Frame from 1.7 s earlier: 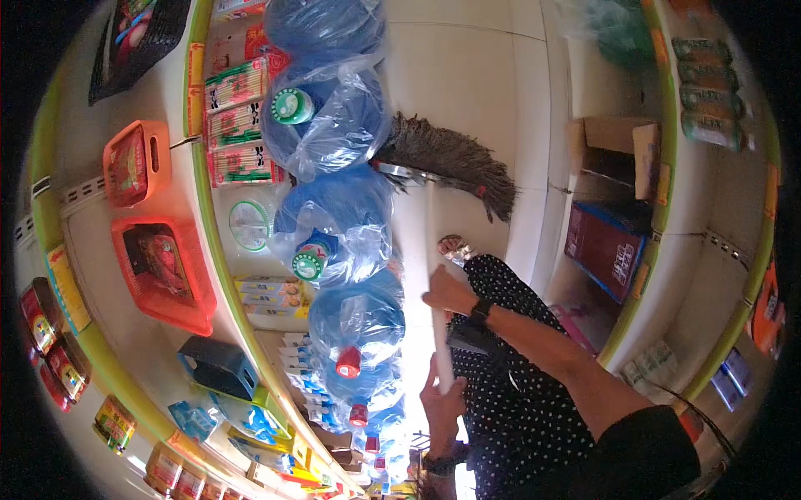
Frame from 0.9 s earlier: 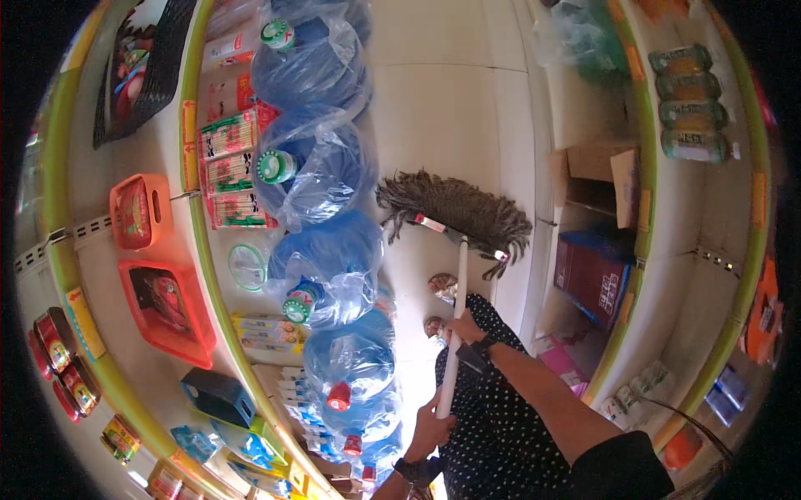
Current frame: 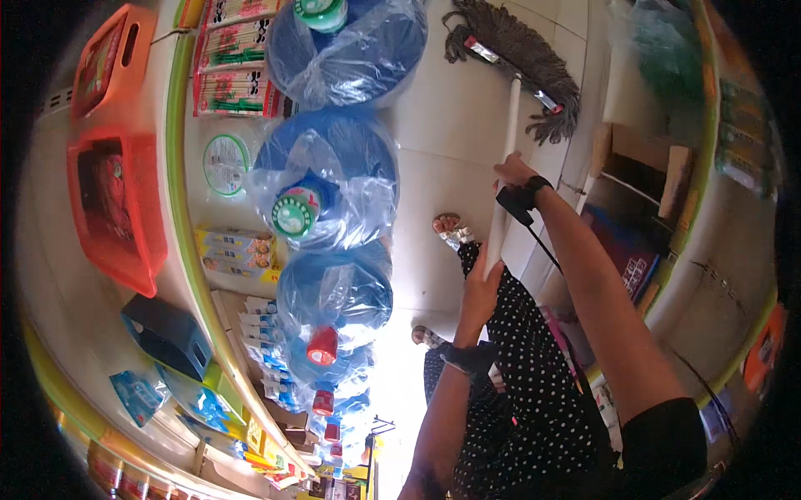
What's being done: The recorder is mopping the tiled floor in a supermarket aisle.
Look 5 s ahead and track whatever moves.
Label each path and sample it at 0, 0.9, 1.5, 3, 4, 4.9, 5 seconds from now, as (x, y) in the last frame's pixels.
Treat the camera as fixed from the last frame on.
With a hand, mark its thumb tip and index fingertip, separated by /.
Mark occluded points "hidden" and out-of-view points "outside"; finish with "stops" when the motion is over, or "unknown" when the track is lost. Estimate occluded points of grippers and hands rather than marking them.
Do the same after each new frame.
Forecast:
gray string mop with white handle: (518, 69) (449, 304) (473, 313) (549, 98) (517, 2) (465, 223) (461, 235)
left hand: (500, 263)/(488, 244) (402, 446)/(397, 435) (412, 440)/(407, 429) (521, 300)/(506, 293) (434, 412)/(424, 405) (373, 442)/(369, 437) (367, 444)/(363, 440)
right hand: (499, 179)/(502, 166) (412, 377)/(416, 372) (418, 359)/(423, 362) (510, 242)/(507, 235) (487, 97)/(489, 97) (490, 381)/(502, 370) (489, 393)/(501, 381)

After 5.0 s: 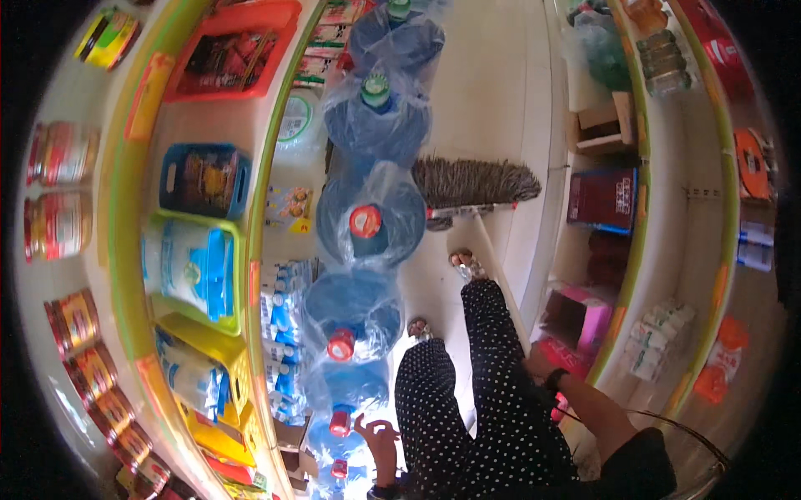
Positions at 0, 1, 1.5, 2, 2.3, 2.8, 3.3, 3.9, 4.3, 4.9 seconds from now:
gray string mop with white handle: (474, 196) (463, 356) (464, 335) (434, 362) (436, 399) (444, 397) (491, 365) (470, 284) (452, 280) (435, 371)
left hand: (388, 426)/(382, 420) (521, 450)/(522, 441) (495, 442)/(499, 449) (428, 475)/(422, 465) outside/(414, 495) (404, 499)/(400, 485) (441, 442)/(434, 425) (421, 406)/(414, 393) (441, 427)/(432, 414) (416, 488)/(412, 479)
right hand: (523, 362)/(533, 349) (505, 431)/(505, 439) (470, 396)/(472, 399) (422, 435)/(423, 427) (411, 459)/(414, 456) (403, 452)/(408, 447) (449, 382)/(446, 385) (426, 339)/(425, 349) (424, 363)/(428, 363) (410, 435)/(415, 431)

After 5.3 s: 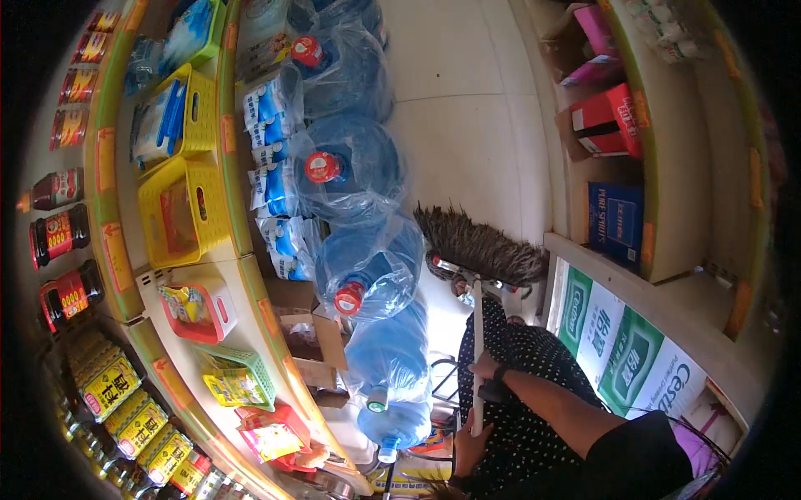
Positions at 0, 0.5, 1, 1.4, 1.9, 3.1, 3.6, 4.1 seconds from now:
gray string mop with white handle: (481, 261) (475, 262) (504, 156) (486, 85) (429, 17) (434, 197) (465, 268) (465, 233)
left hand: (492, 427)/(472, 412) (477, 422)/(463, 402) (490, 325)/(476, 302) (484, 206)/(468, 188) (442, 76)/(423, 72) (491, 344)/(470, 328) (494, 429)/(474, 411) (514, 402)/(497, 380)
right hand: (473, 372)/(476, 364) (463, 371)/(469, 365) (482, 262)/(487, 257) (486, 177)/(480, 171) (451, 87)/(450, 82) (479, 277)/(483, 270) (477, 369)/(479, 362) (493, 337)/(495, 321)

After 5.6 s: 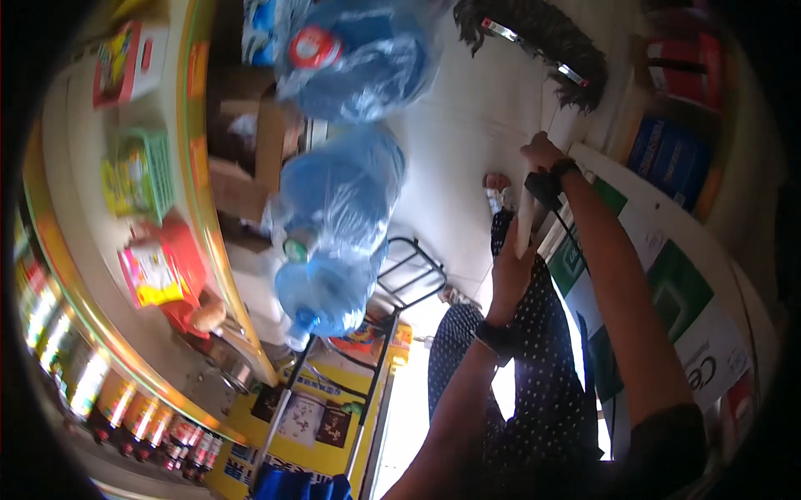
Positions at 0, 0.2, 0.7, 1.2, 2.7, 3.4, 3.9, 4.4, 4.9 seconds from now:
gray string mop with white handle: (538, 47) (495, 101) (484, 228) (473, 225) (455, 281) (496, 278) (494, 305) (490, 291) (558, 309)
left hand: (528, 250)/(510, 219) (488, 303)/(472, 277) (454, 407)/(447, 389) (458, 393)/(449, 380) (474, 404)/(467, 391) (460, 416)/(456, 400) (465, 384)/(459, 368) (438, 401)/(436, 389) (482, 424)/(485, 409)
right hand: (522, 158)/(523, 149) (484, 201)/(487, 193) (460, 326)/(465, 313) (454, 326)/(467, 307) (467, 330)/(481, 317) (466, 332)/(476, 326) (459, 315)/(465, 317) (451, 335)/(457, 336) (491, 337)/(497, 335)

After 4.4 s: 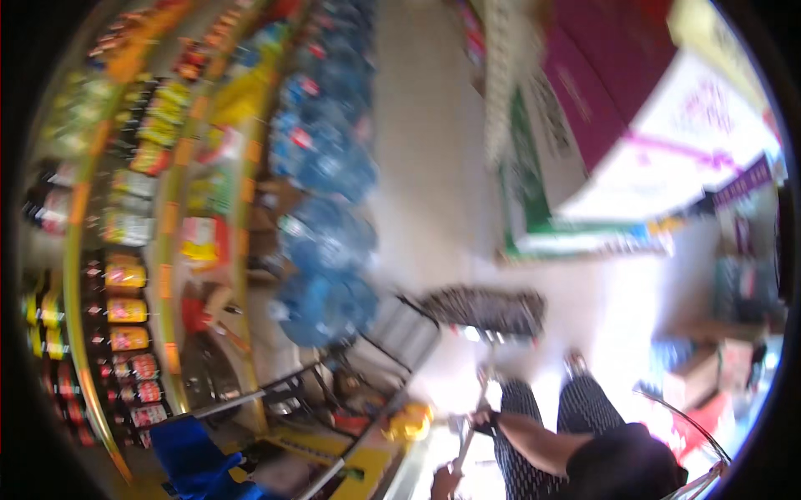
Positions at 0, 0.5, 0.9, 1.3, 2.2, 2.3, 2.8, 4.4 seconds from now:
gray string mop with white handle: (489, 322) (573, 319) (623, 326) (666, 304) (515, 334) (507, 340) (562, 333) (601, 357)
left hand: (472, 465)/(465, 450) (531, 469)/(528, 449) (592, 440)/(591, 419) (649, 403)/(645, 388) (481, 467)/(470, 458) (471, 473)/(462, 464) (505, 472)/(508, 459) (571, 477)/(568, 460)
right hand: (475, 392)/(485, 396) (532, 399)/(541, 400) (587, 388)/(585, 394) (648, 357)/(647, 365) (481, 409)/(485, 403) (474, 413)/(483, 409) (512, 409)/(524, 405) (571, 415)/(574, 417)

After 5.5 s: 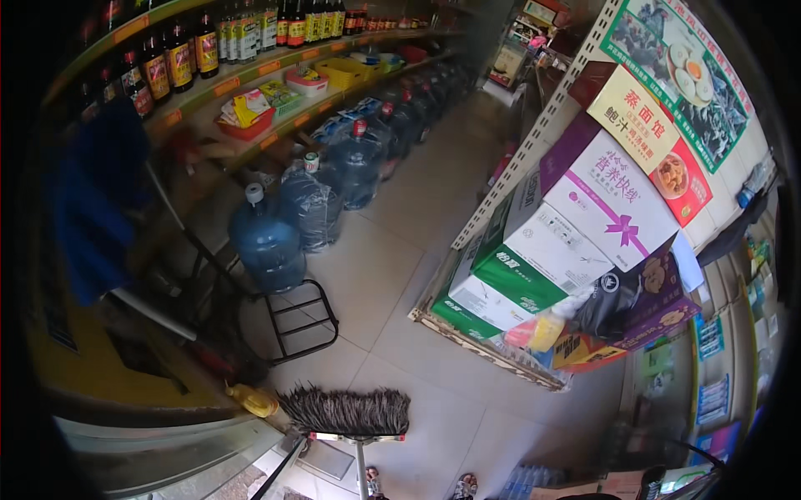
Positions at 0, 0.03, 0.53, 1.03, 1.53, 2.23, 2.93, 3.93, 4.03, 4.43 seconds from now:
gray string mop with white handle: (355, 425) (356, 426) (362, 384) (357, 354) (385, 438) (453, 450) (530, 436) (502, 442) (520, 435) (526, 441)
left hand: outside outside outside outside/(368, 488) outside outside outside/(468, 499) outside outside/(449, 493) outside/(454, 496)
right hand: (361, 489)/(363, 486) (362, 489)/(365, 485) (362, 477)/(370, 471) (364, 444)/(375, 436) outside (369, 494)/outside (456, 475)/(459, 481) (420, 475)/(425, 479) (445, 466)/(446, 471) (453, 470)/(454, 477)

